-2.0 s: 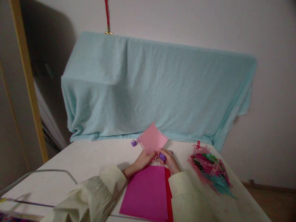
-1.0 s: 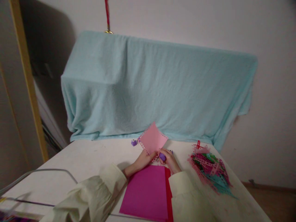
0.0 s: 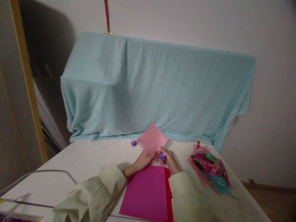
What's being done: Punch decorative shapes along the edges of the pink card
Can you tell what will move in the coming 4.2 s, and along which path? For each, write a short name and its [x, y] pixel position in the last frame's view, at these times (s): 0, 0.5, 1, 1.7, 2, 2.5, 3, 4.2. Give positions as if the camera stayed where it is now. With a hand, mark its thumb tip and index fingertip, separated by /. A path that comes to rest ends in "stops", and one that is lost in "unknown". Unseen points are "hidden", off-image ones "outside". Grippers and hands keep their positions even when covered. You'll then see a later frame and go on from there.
purple craft punch: [162, 157] [164, 154] stops
right hand: [162, 147]/[159, 156] [165, 146]/[160, 152] [162, 148]/[161, 147] [164, 146]/[162, 151] [163, 147]/[161, 151] [162, 147]/[161, 151] stops

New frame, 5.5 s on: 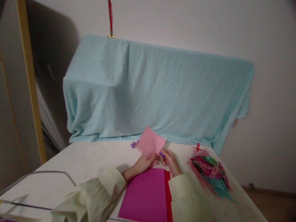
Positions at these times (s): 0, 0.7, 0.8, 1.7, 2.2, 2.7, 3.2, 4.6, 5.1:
pink square card with punched edges: [151, 144] [151, 144] [151, 144] [151, 143] [151, 143] [150, 143] [148, 139] [159, 146] [154, 141]
left hand: [158, 153]/[163, 159] [157, 154]/[160, 157] [157, 155]/[160, 157] [158, 154]/[161, 160] [157, 154]/[160, 158] [157, 153]/[159, 157] [155, 150]/[156, 149] [158, 155]/[160, 157] [156, 151]/[158, 148]

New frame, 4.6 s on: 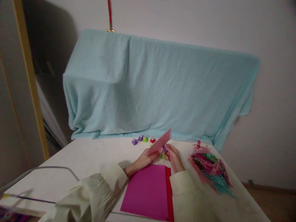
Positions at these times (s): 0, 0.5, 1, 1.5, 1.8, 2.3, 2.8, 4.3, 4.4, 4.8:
pink square card with punched edges: [160, 143] [155, 138] [153, 135] [153, 136] [154, 136] [155, 137] [156, 138] [153, 138] stops
purple craft punch: [165, 149] [166, 148] [166, 148] [165, 148] [165, 148] [165, 148] [164, 148] [167, 147] [171, 146] [176, 150]
left hand: [159, 152]/[161, 153] [157, 148]/[159, 145] [155, 145]/[156, 156] [156, 146]/[158, 156] [156, 146]/[157, 154] [157, 147]/[159, 155] [158, 148]/[160, 155] [157, 147]/[157, 144] [155, 145]/[155, 143] [155, 146]/[158, 156]
right hand: [166, 145]/[165, 149] [168, 144]/[166, 149] [168, 144]/[164, 147] [166, 145]/[164, 148] [166, 145]/[164, 148] [166, 145]/[164, 149] [164, 147]/[163, 150] [168, 144]/[166, 148] [173, 143]/[169, 146] [171, 146]/[175, 147]

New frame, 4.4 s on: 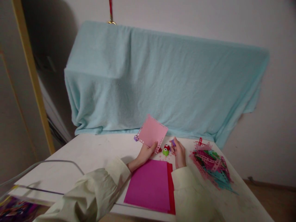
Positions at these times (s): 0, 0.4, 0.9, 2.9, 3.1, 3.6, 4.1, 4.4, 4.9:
pink square card with punched edges: [152, 133] [154, 134] [155, 135] [146, 129] [151, 130] [154, 134] [156, 135] stops
purple craft punch: [173, 143] [177, 146] [178, 147] hidden hidden hidden hidden hidden hidden
green craft punch: hidden hidden hidden [167, 135] [173, 143] stops
left hand: [157, 142]/[157, 140] [157, 142]/[160, 152] [160, 146]/[161, 150] [154, 137]/[155, 140] [157, 140]/[157, 138] [161, 146]/[162, 145] [162, 148]/[163, 143] [162, 148]/[163, 147] [162, 148]/[163, 144]
right hand: [176, 139]/[171, 142] [173, 142]/[177, 144] [175, 144]/[178, 146] [166, 137]/[169, 131] [172, 145]/[172, 139] [170, 146]/[173, 140] stops

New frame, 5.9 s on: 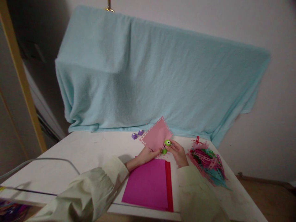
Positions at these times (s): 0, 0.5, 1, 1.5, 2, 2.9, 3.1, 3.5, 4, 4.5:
right hand: [167, 146]/[168, 140] [169, 145]/[168, 143] [170, 143]/[169, 144] [169, 144]/[169, 148] [169, 144]/[169, 148] [169, 145]/[168, 146] [170, 145]/[168, 147] [169, 144]/[170, 149] stops

